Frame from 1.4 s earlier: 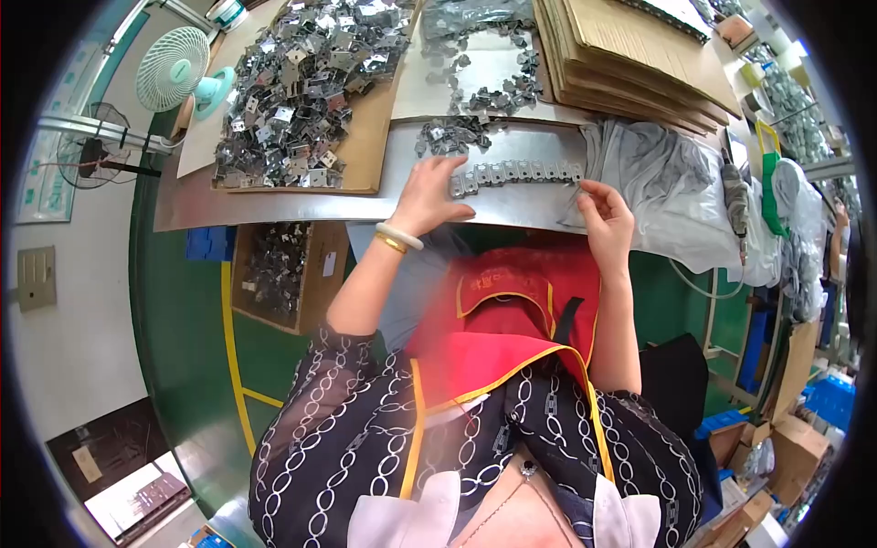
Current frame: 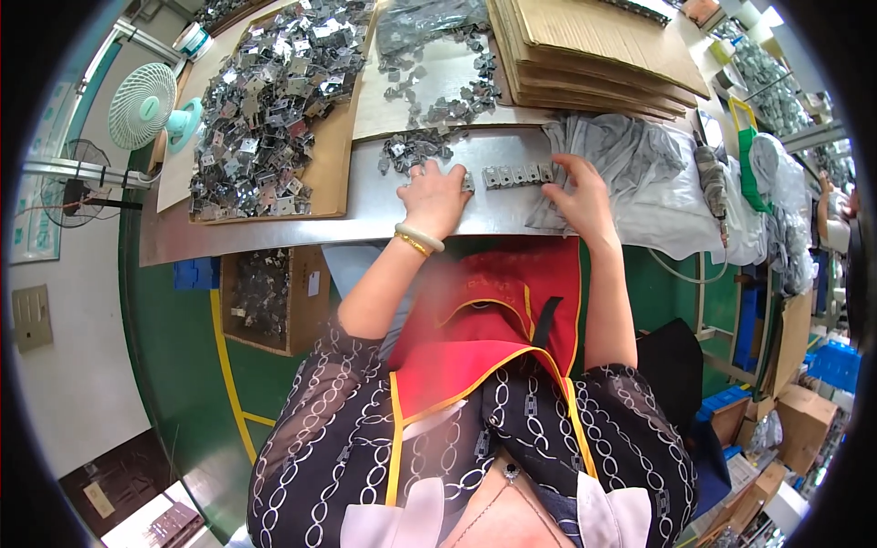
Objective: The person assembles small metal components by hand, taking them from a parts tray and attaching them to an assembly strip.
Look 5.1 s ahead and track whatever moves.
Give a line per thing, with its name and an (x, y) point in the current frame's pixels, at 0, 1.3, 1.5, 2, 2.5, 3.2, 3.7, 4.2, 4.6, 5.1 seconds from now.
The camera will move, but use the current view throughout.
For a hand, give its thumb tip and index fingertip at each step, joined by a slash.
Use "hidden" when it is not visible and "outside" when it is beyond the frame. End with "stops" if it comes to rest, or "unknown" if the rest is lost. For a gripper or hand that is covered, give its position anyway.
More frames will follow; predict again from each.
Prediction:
row of assembled metal brackets: (510, 177) (483, 174) (482, 176) (481, 178) (479, 181) (489, 184) (488, 191) stops
left hand: (467, 195)/(458, 178) (463, 184)/(463, 172) (461, 191)/(458, 170) (433, 197)/(434, 169) (438, 195)/(439, 173) (474, 196)/(464, 184) (471, 207)/(467, 188) (472, 212)/(469, 193) stops
right hand: (551, 188)/(558, 156) (495, 186)/(495, 164) (497, 190)/(496, 158) (520, 187)/(521, 161) (513, 191)/(510, 159) (509, 195)/(511, 176) (502, 209)/(503, 185) (498, 216)/(494, 188) stops

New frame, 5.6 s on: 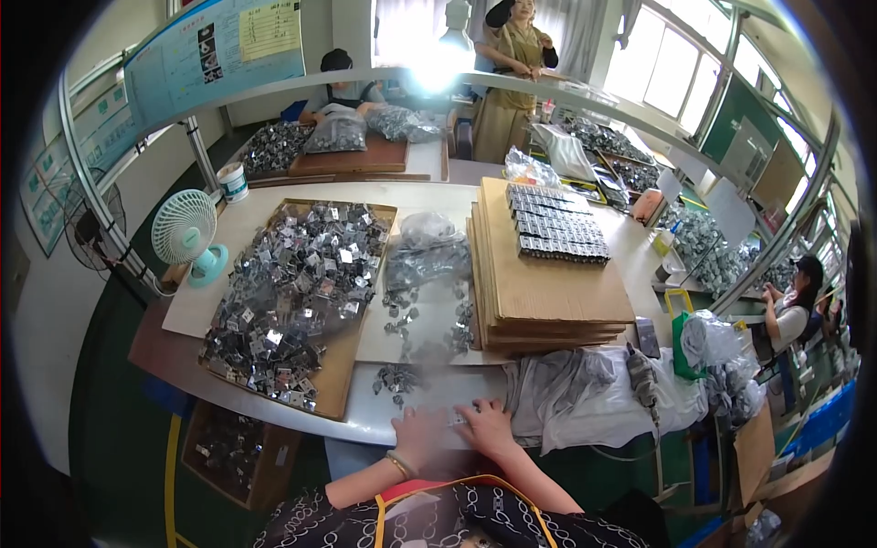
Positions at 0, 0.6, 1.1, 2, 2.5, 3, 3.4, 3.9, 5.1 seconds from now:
row of assembled metal brackets: (455, 419) (450, 421) (448, 422) (448, 420) (448, 419) (451, 420) (449, 420) (461, 396) (561, 275)
left hand: (441, 430)/(440, 416) (439, 429)/(437, 415) (439, 429)/(437, 414) (445, 429)/(437, 414) (442, 429)/(438, 414) (445, 430)/(438, 416) (438, 428)/(435, 416) (443, 403)/(449, 389) (526, 274)/(521, 252)
right hand: (457, 429)/(458, 410) (455, 435)/(453, 415) (450, 433)/(450, 412) (452, 429)/(454, 411) (452, 430)/(455, 411) (453, 430)/(456, 410) (454, 430)/(454, 411) (472, 410)/(474, 387) (601, 284)/(608, 276)

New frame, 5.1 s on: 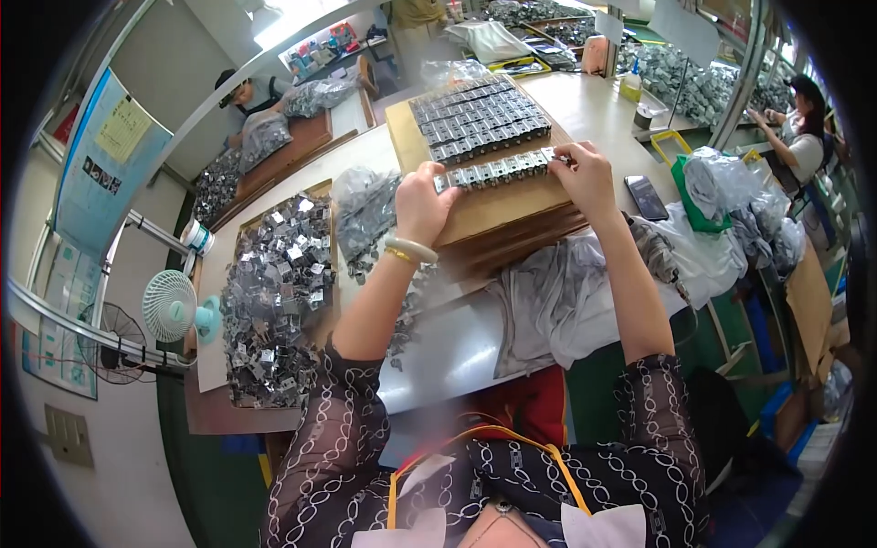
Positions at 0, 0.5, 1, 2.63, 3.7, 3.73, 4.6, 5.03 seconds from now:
left hand: (456, 188)/(440, 168) (459, 175)/(435, 155) (438, 199)/(411, 171) (399, 370)/(393, 358) (400, 372)/(390, 362) (398, 374)/(387, 364) (412, 356)/(411, 351) (416, 360)/(415, 355)
right hand: (554, 162)/(559, 149) (550, 149)/(556, 134) (567, 150)/(574, 131) (414, 361)/(409, 357) (422, 349)/(423, 338) (421, 347)/(422, 338) (429, 348)/(423, 339) (428, 352)/(422, 334)

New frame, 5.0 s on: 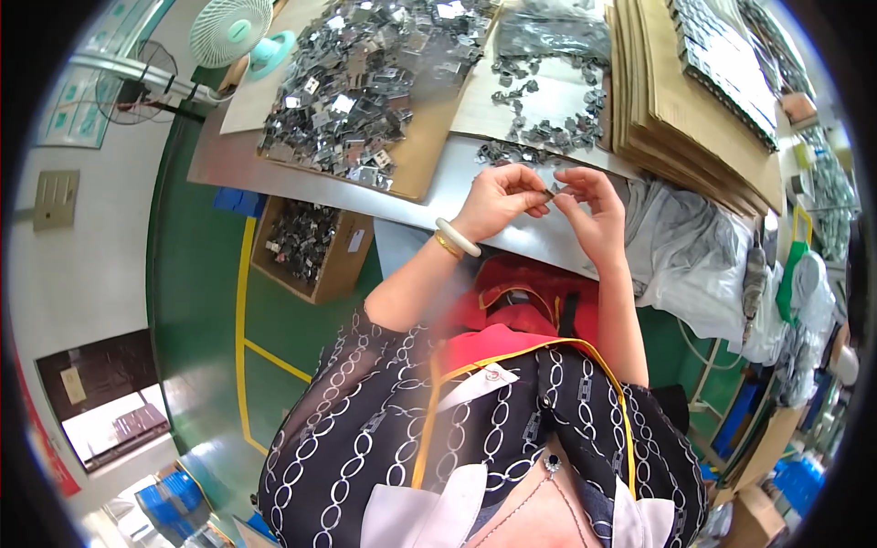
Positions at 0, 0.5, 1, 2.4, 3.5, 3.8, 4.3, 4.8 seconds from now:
small square metal bracket: (547, 193) (546, 200) (551, 207) (471, 97) (561, 174) (565, 174) (569, 169) (566, 196)
left hand: (540, 195)/(541, 189) (541, 204)/(542, 199) (542, 210)/(544, 207) (478, 107)/(466, 88) (557, 185)/(559, 165) (558, 185)/(560, 167) (556, 188)/(559, 170) (551, 210)/(560, 195)
right hand: (557, 195)/(565, 172) (557, 204)/(571, 190) (552, 214)/(559, 198) (578, 198)/(588, 194) (571, 175)/(594, 173) (571, 177)/(592, 176) (571, 176)/(586, 173) (558, 209)/(561, 183)

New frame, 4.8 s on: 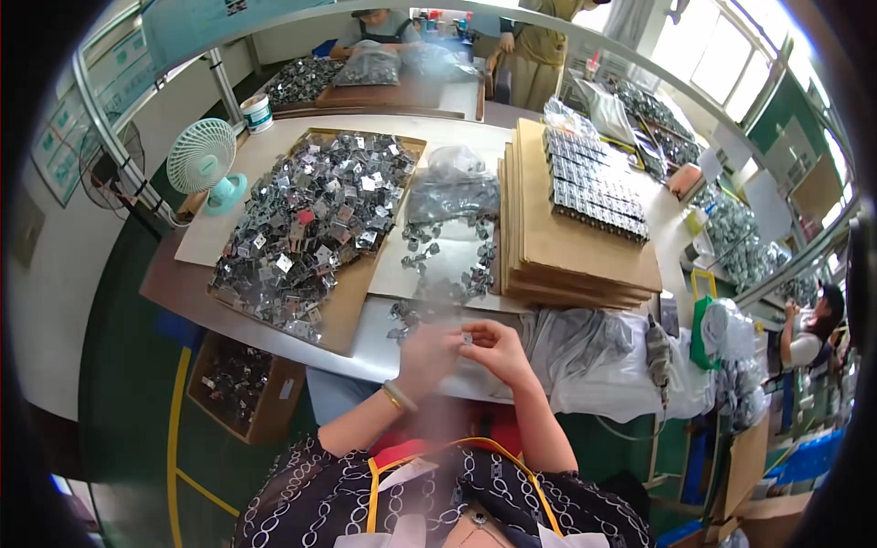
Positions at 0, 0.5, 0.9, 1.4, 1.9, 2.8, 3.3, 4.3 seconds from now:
small square metal bracket: (466, 338) (471, 343) (458, 366) (455, 359) (452, 352) stops
small square metal plate: hidden hidden hidden hidden hidden (465, 318) (452, 321) (332, 266)
left hand: (454, 351)/(460, 338) (461, 357)/(464, 348) (453, 379)/(455, 369) (460, 344)/(444, 341) (423, 331)/(422, 327) (454, 328)/(461, 310) (449, 329)/(451, 322) (332, 263)/(329, 255)
right hand: (462, 350)/(463, 328) (462, 353)/(462, 337) (451, 377)/(448, 358) (482, 334)/(485, 323) (459, 309)/(460, 304) (475, 315)/(476, 322) (461, 324)/(465, 313) (479, 338)/(490, 326)

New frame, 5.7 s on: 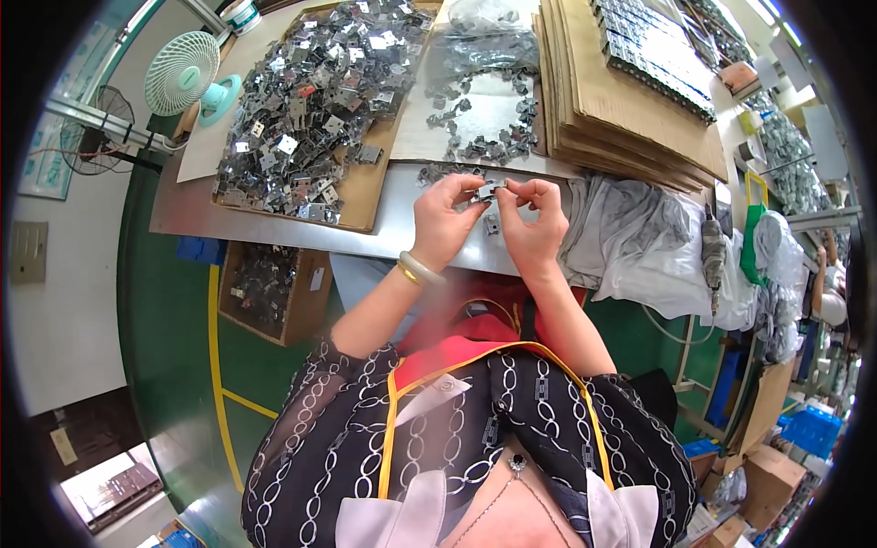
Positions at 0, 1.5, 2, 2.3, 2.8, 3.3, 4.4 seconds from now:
small square metal bracket: (485, 192) (495, 216) (500, 223) (492, 247) (466, 219) hidden hidden
left hand: (485, 203)/(481, 182) (486, 229)/(487, 220) (487, 239)/(492, 229) (483, 258)/(488, 250) (471, 226)/(463, 212) (486, 241)/(480, 221) (465, 206)/(472, 203)
right hand: (502, 189)/(522, 187) (494, 216)/(505, 193) (490, 230)/(491, 215) (486, 254)/(485, 234) (502, 233)/(504, 203) (500, 235)/(501, 207) (485, 217)/(483, 200)

